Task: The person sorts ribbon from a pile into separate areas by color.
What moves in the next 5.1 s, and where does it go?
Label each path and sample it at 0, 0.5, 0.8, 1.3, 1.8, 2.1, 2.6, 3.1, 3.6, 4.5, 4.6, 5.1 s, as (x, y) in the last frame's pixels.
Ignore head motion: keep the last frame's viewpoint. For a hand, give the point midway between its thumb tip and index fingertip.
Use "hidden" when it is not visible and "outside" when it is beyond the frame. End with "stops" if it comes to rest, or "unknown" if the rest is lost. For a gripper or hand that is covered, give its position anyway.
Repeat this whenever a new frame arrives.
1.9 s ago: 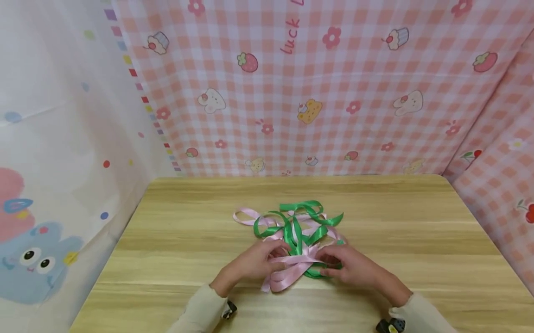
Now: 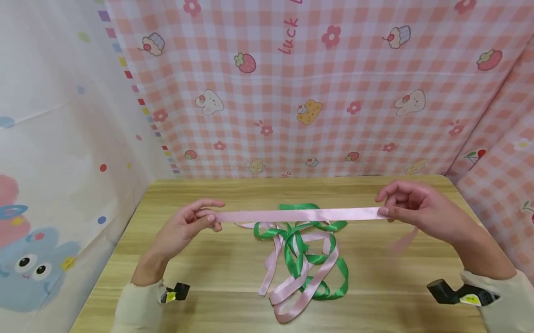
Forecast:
pink satin ribbon: (305, 216) (304, 224) (304, 218) (299, 207) (297, 193) stops
pink satin ribbon: (305, 300) (305, 300) (305, 300) (305, 300) (305, 300) (305, 300) (305, 300) (305, 300) (305, 300) (308, 294) (310, 293) (315, 273)
left hand: (221, 210) (194, 215) (189, 212) (192, 201) (199, 191) (202, 189) (207, 189) (205, 189) (205, 189) (312, 262) (311, 267) (313, 277)
right hand: (374, 204) (404, 213) (411, 211) (400, 200) (391, 185) (385, 185) (381, 187) (381, 185) (362, 200) (323, 262) (323, 265) (318, 263)

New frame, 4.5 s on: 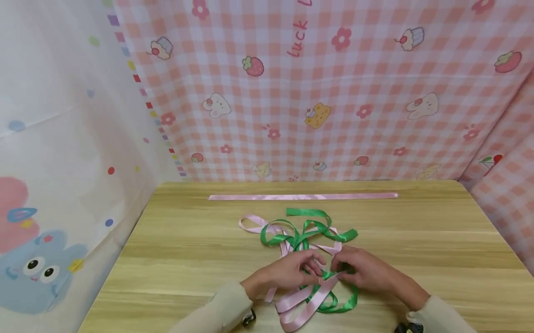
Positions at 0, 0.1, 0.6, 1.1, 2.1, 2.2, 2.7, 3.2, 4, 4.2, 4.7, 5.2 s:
pink satin ribbon: (315, 302) (317, 300) (323, 280) (320, 265) (314, 226) (314, 226) (312, 226) (311, 220) (308, 226) (307, 225) (305, 223) (303, 204)
left hand: (319, 269) (319, 274) (321, 285) (310, 261) (266, 220) (262, 219) (237, 220) (212, 211) (194, 214) (192, 211) (191, 212) (199, 197)
right hand: (331, 269) (331, 272) (327, 270) (340, 254) (365, 216) (368, 215) (383, 213) (404, 213) (420, 222) (421, 220) (413, 217) (401, 198)

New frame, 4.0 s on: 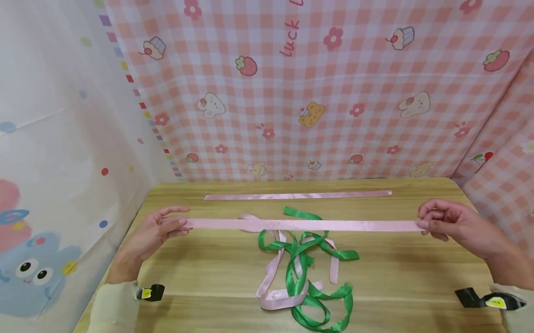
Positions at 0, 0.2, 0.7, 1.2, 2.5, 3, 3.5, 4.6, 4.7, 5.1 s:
pink satin ribbon: (302, 225) (301, 223) (300, 221) (298, 202) stops
left hand: (189, 214) (186, 211) (186, 212) (195, 198) (204, 198) (204, 197) (200, 198) (278, 282) (281, 292) (286, 293)
right hand: (412, 219) (413, 217) (406, 214) (394, 196) (387, 194) (388, 193) (392, 194) (292, 253) (289, 262) (295, 295)

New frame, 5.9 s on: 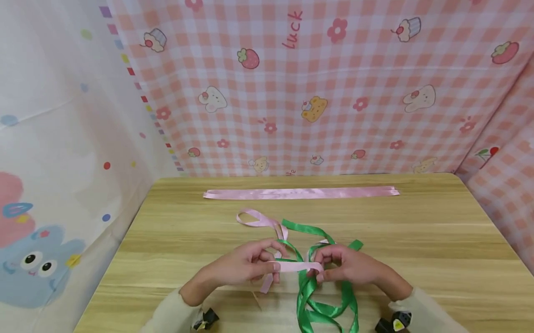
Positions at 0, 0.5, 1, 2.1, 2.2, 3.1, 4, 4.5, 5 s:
pink satin ribbon: (296, 266) (294, 238) (292, 226) (305, 226) (305, 228) (302, 205) (303, 197) stops
left hand: (281, 258) (256, 225) (236, 213) (199, 214) (196, 215) (190, 202) (202, 193) (205, 195) (205, 196)
right hand: (314, 271) (328, 238) (344, 223) (407, 222) (409, 225) (411, 198) (396, 192) stops

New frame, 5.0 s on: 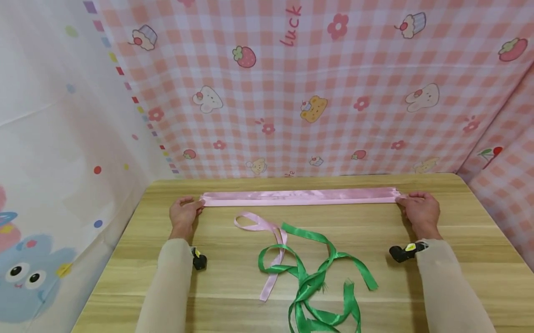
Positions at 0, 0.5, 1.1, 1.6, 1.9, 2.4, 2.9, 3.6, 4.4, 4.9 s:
pink satin ribbon: (262, 224) (262, 224) (262, 224) (262, 224) (262, 224) (262, 224) (262, 226) (254, 210) (257, 222) (263, 224)
left hand: (201, 198) (201, 198) (197, 198) (199, 204) (219, 210) (235, 211) (237, 215) (237, 195) (246, 201) (220, 209)
right hand: (395, 196) (395, 195) (399, 195) (379, 192) (325, 201) (272, 218) (270, 223) (264, 211) (273, 203) (310, 202)

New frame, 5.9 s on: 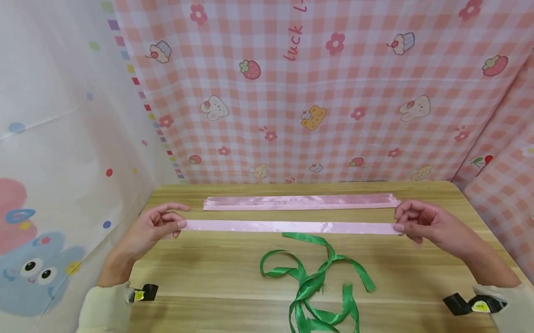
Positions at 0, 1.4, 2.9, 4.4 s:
pink satin ribbon: (292, 227) (301, 228) (301, 212) (301, 213)
left hand: (190, 216) (189, 219) (202, 206) (198, 207)
right hand: (390, 221) (405, 221) (392, 205) (383, 210)

